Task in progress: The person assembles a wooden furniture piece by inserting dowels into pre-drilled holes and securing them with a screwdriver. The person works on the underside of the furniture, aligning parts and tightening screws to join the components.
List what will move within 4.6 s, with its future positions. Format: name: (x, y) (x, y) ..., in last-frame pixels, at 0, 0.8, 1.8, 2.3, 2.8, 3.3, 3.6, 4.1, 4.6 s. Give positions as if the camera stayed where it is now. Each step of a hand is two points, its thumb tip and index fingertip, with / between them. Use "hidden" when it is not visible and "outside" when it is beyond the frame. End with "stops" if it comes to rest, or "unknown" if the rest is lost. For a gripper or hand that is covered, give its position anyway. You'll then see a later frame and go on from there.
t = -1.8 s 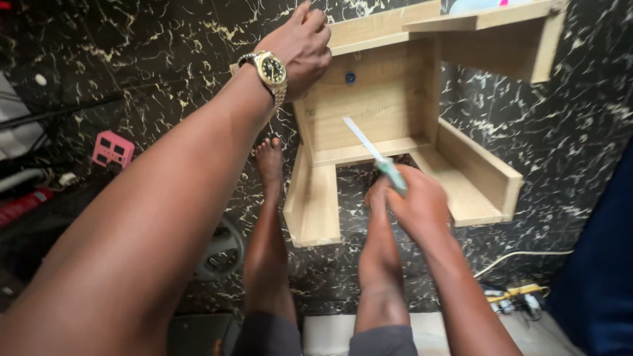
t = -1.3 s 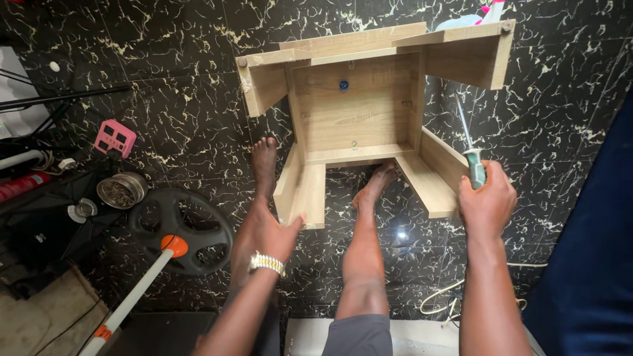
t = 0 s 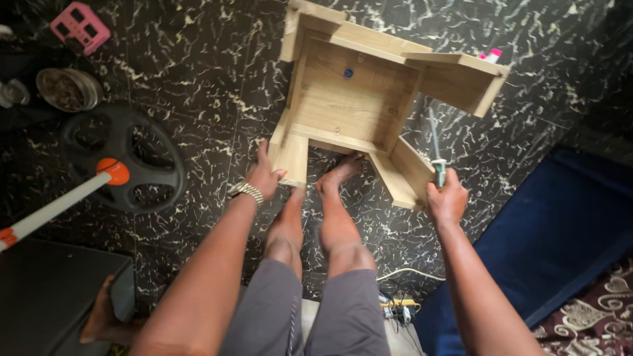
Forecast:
green-handled screwdriver: (438, 160) (434, 158) (369, 148) (356, 149) (351, 148) stops
left hand: (283, 172)/(261, 138) (324, 183)/(307, 176) (317, 183)/(312, 176) (320, 183)/(310, 176) (318, 178)/(310, 171) stops
right hand: (433, 182)/(441, 177) (438, 183)/(444, 175) (371, 160)/(376, 152) (356, 156)/(362, 151) (351, 155)/(358, 153) stops

